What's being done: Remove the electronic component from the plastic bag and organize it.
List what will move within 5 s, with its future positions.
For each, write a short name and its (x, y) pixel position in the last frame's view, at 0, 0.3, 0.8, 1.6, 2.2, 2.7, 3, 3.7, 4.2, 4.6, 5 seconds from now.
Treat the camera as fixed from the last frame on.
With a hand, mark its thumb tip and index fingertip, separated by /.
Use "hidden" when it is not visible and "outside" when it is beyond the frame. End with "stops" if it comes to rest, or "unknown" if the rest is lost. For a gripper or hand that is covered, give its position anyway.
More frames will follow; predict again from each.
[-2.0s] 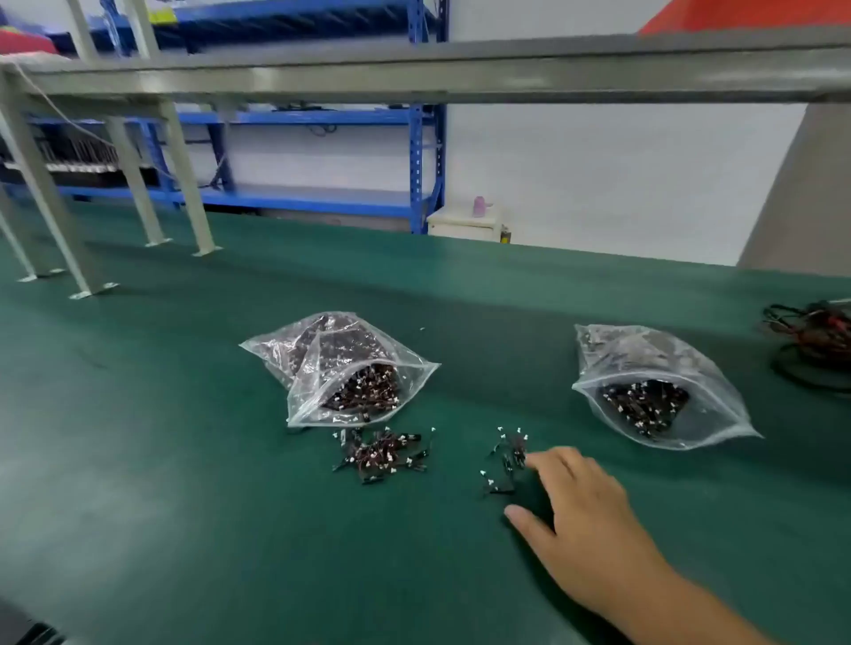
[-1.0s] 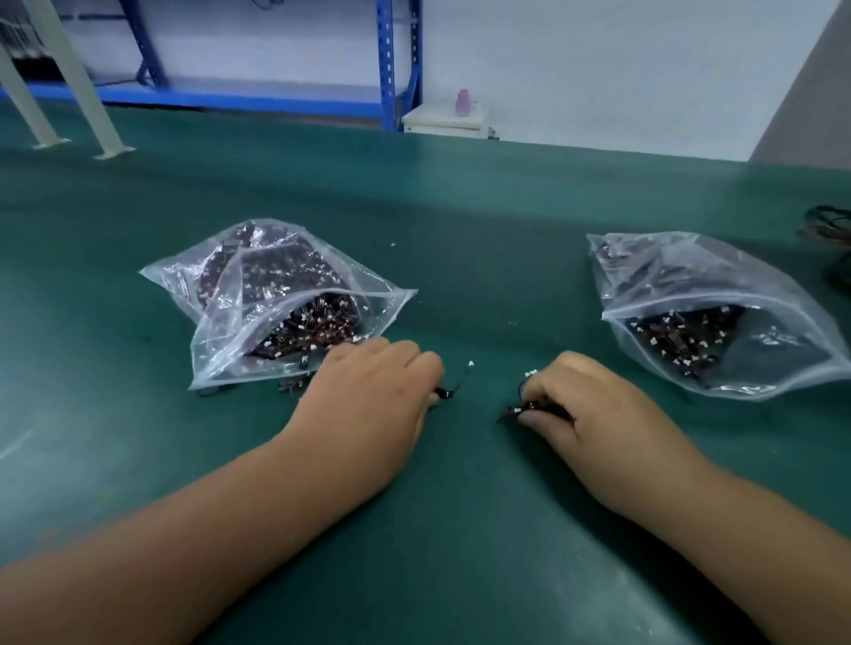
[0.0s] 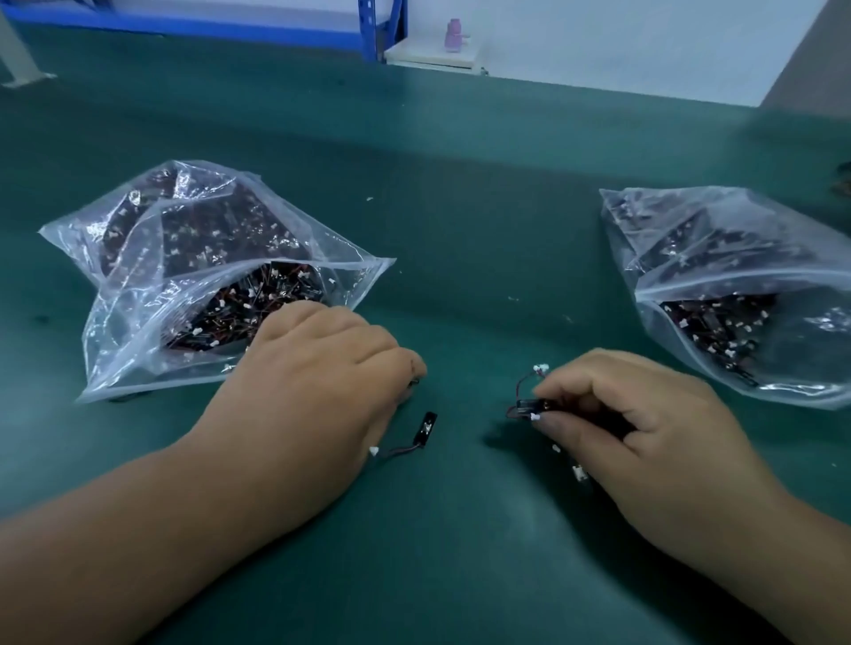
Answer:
small bunch of black wired components: (535, 408) (538, 448) (539, 447) (595, 433) (521, 407) (474, 414) (475, 421) (475, 421) (453, 429) (431, 417) (438, 440)
left hand: (384, 383)/(404, 378) (400, 382)/(397, 388) (399, 404)/(432, 367) (437, 415)/(458, 363) (449, 305)/(521, 364) (512, 407)/(516, 365) (497, 414)/(528, 360) (478, 424)/(509, 349) (452, 411)/(471, 326) (427, 384)/(448, 307) (436, 401)/(480, 328)
right hand: (533, 417)/(539, 412) (544, 405)/(527, 401) (555, 422)/(532, 393) (549, 342)/(567, 374) (551, 359)/(499, 294) (493, 441)/(475, 334) (509, 408)/(494, 339) (504, 431)/(493, 340) (550, 365)/(566, 298) (565, 381)/(550, 309) (497, 382)/(491, 360)

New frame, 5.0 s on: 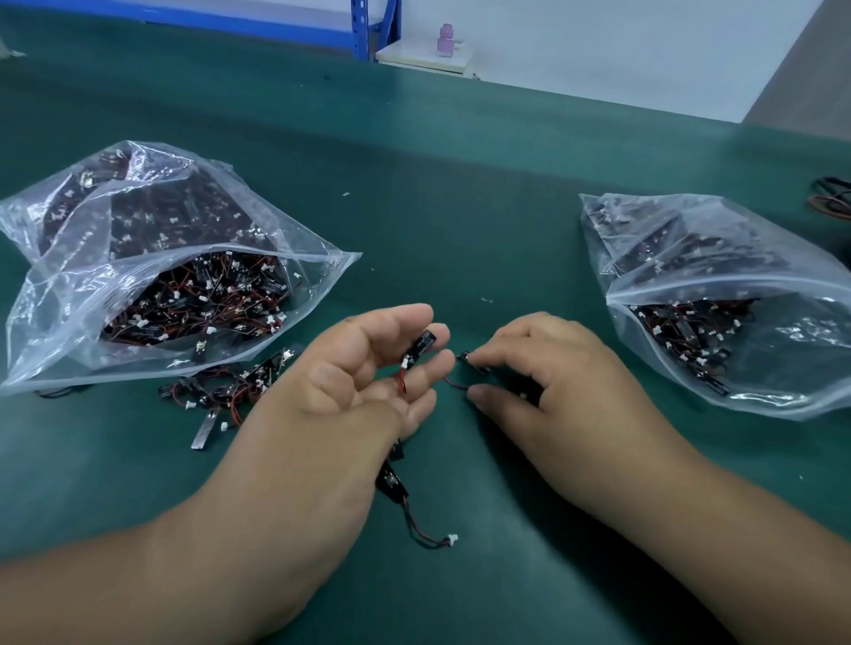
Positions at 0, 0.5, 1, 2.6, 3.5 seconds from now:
small bunch of black wired components: (396, 446) (490, 387) (466, 396) (469, 372) (465, 369)
left hand: (399, 404)/(442, 328) (442, 469)/(487, 342) (419, 448)/(381, 445) (478, 493)/(471, 374) (450, 501)/(434, 429)
right hand: (465, 386)/(460, 362) (552, 395)/(501, 329) (473, 412)/(450, 415) (491, 385)/(467, 350) (481, 399)/(482, 399)

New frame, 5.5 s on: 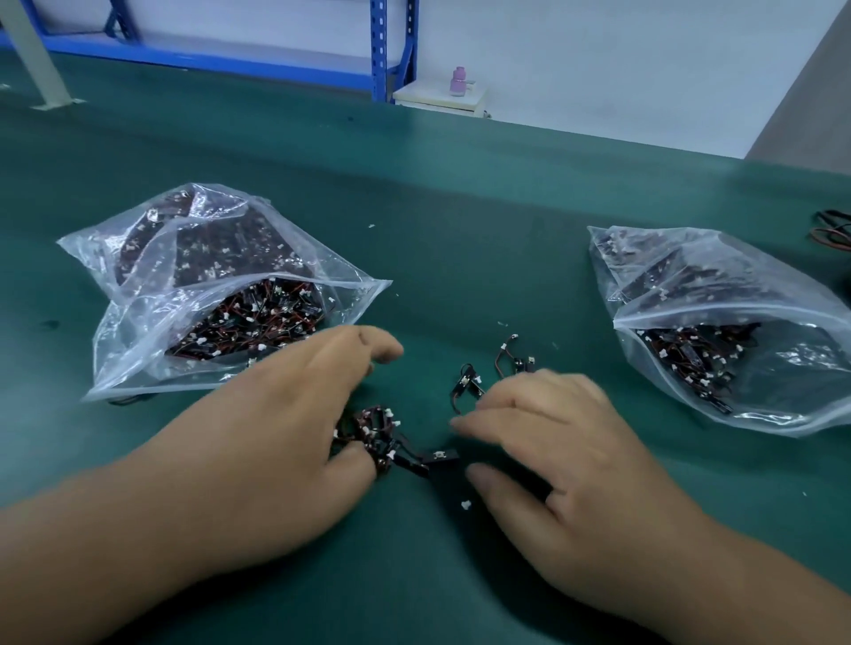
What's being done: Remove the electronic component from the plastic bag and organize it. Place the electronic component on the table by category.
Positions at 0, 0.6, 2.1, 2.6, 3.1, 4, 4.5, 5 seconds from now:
small bunch of black wired components: (489, 375) (489, 375) (489, 375) (482, 401) (498, 396) (490, 414) stops
large tangle of black wired components: (376, 439) (371, 474) (402, 479) (378, 468) (371, 476) (246, 420) stops
left hand: (387, 439)/(423, 341) (383, 489)/(412, 437) (432, 481)/(433, 452) (415, 469)/(426, 448) (420, 506)/(401, 484) (432, 587)/(454, 497) (428, 559)/(430, 445) (451, 584)/(472, 470)
right hand: (475, 459)/(457, 427) (522, 481)/(526, 496) (420, 476)/(422, 462) (515, 410)/(504, 400) (536, 394)/(526, 389) (529, 442)/(504, 424) (509, 486)/(486, 439) (518, 447)/(499, 404)

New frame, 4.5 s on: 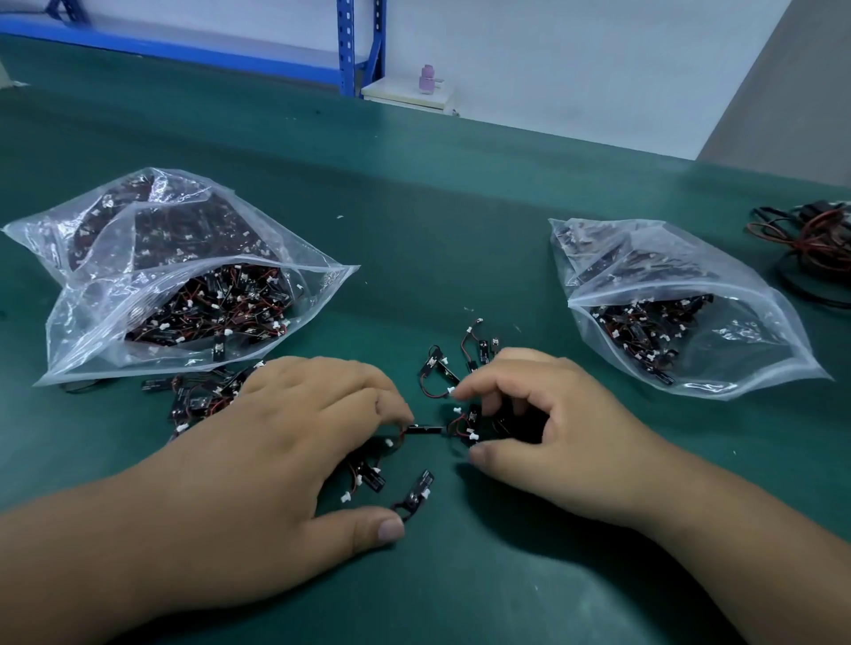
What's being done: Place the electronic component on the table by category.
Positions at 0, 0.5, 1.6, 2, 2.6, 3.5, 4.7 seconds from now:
small bunch of black wired components: (459, 396) (454, 394) (463, 391) (463, 391) (464, 399) (454, 396) (661, 328)
large tangle of black wired components: (210, 399) (210, 399) (210, 399) (210, 399) (210, 399) (331, 484) (325, 461)
left hand: (396, 526)/(398, 421) (417, 543)/(438, 441) (416, 537)/(428, 413) (375, 559)/(399, 429) (424, 567)/(452, 508) (380, 524)/(345, 492) (370, 488)/(352, 459)
right hand: (473, 455)/(451, 413) (482, 421)/(463, 379) (506, 408)/(488, 409) (501, 385)/(491, 378) (480, 456)/(451, 342) (433, 467)/(482, 281) (604, 316)/(632, 345)

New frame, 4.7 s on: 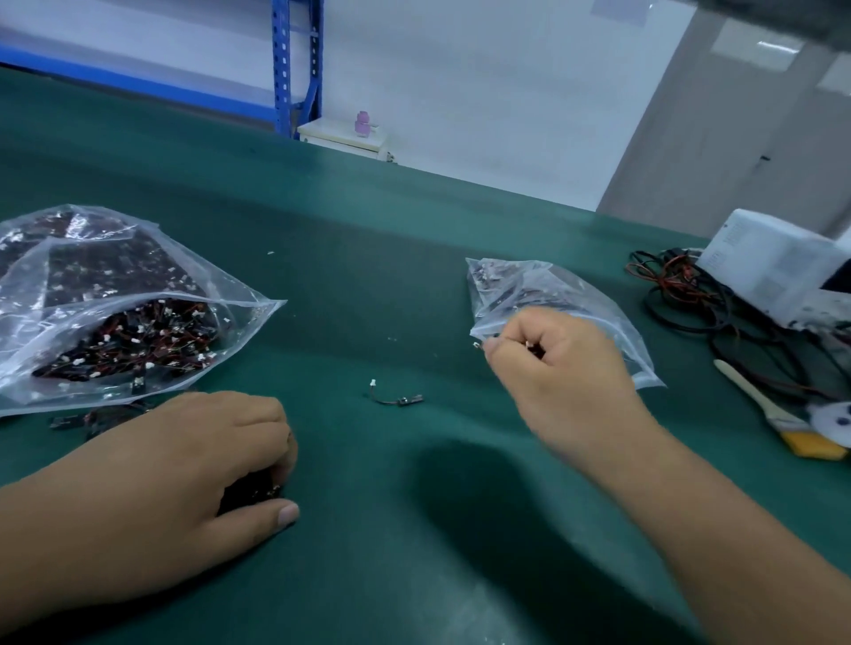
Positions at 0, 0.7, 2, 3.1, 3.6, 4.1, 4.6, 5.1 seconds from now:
large tangle of black wired components: (250, 489) (259, 492) (285, 466) (280, 460) (252, 465) (283, 441) (278, 447) (287, 454)
left hand: (295, 511)/(278, 485) (301, 511)/(305, 494) (288, 463)/(320, 378) (305, 476)/(317, 351) (297, 478)/(312, 359) (295, 467)/(308, 414) (298, 485)/(315, 355) (275, 444)/(293, 425)
right hand: (492, 342)/(513, 364) (521, 327)/(525, 361) (375, 459)/(383, 438) (249, 516)/(275, 387) (259, 479)/(240, 462) (284, 438)/(258, 430) (286, 429)/(254, 401) (298, 430)/(275, 416)

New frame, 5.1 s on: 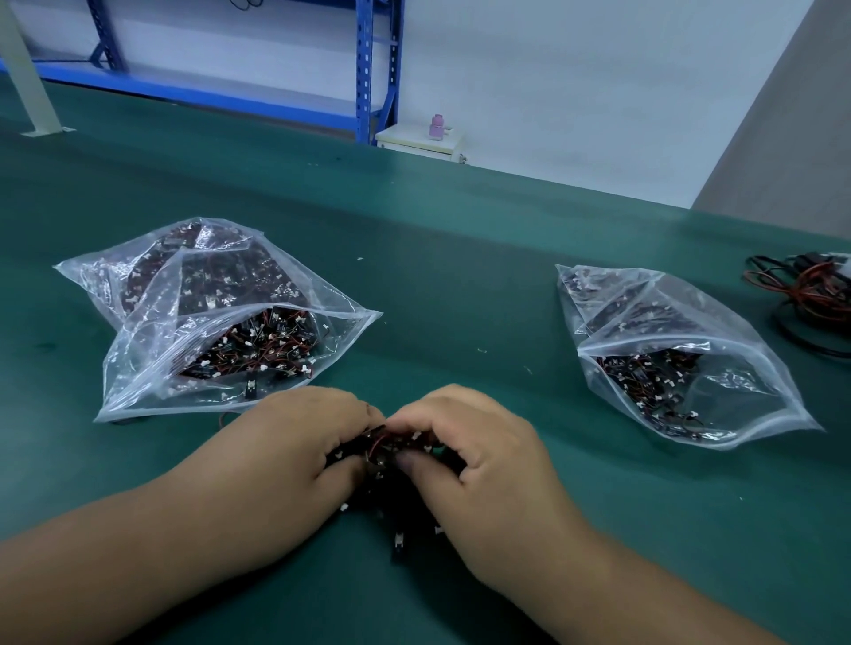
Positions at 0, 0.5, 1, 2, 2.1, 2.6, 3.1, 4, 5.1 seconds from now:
large tangle of black wired components: (386, 468) (382, 463) (388, 467) (378, 471) (378, 474) (385, 489) (386, 492) (391, 522) (352, 462)
few black components with white plugs: hidden hidden hidden (454, 392) (453, 396) (459, 410) (459, 398) (469, 400) (456, 376)
left hand: (376, 457)/(391, 438) (377, 488)/(422, 389) (394, 470)/(414, 440) (358, 443)/(395, 446) (352, 443)/(395, 444) (376, 488)/(408, 466) (365, 499)/(403, 457) (403, 559)/(433, 488) (375, 468)/(362, 472)
right hand: (400, 447)/(381, 432) (396, 449)/(393, 429) (403, 427)/(406, 389) (479, 364)/(471, 359) (470, 370)/(465, 357) (463, 378)/(466, 367) (479, 367)/(468, 359) (516, 344)/(511, 336) (408, 534)/(415, 506)

